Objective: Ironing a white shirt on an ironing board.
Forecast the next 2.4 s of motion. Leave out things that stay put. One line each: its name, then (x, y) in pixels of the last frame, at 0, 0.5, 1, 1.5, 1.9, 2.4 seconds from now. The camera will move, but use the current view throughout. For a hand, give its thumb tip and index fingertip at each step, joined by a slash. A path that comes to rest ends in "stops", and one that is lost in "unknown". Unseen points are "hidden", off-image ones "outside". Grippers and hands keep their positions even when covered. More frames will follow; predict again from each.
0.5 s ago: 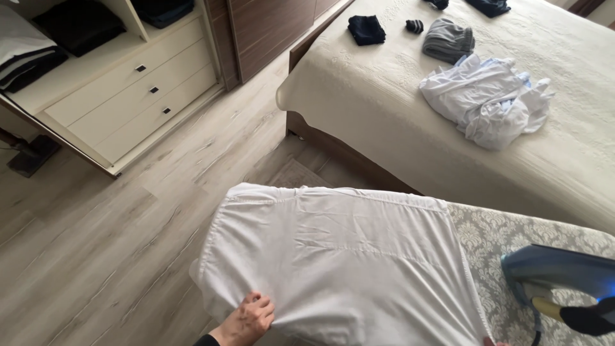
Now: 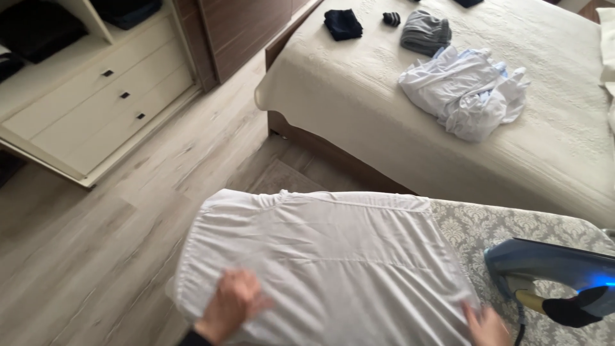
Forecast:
white shirt: (322, 269) (309, 256) (307, 255) (310, 261) (313, 263) (319, 262)
left hand: (266, 298)/(250, 285) (304, 212)/(295, 185) (344, 266)/(344, 229) (351, 323)/(362, 298) (369, 319)/(376, 290) (393, 295)/(395, 263)
right hand: (459, 290)/(472, 304) (422, 205)/(430, 213) (430, 225)/(437, 232) (384, 246)/(394, 226) (365, 239)/(370, 217) (386, 265)/(393, 243)

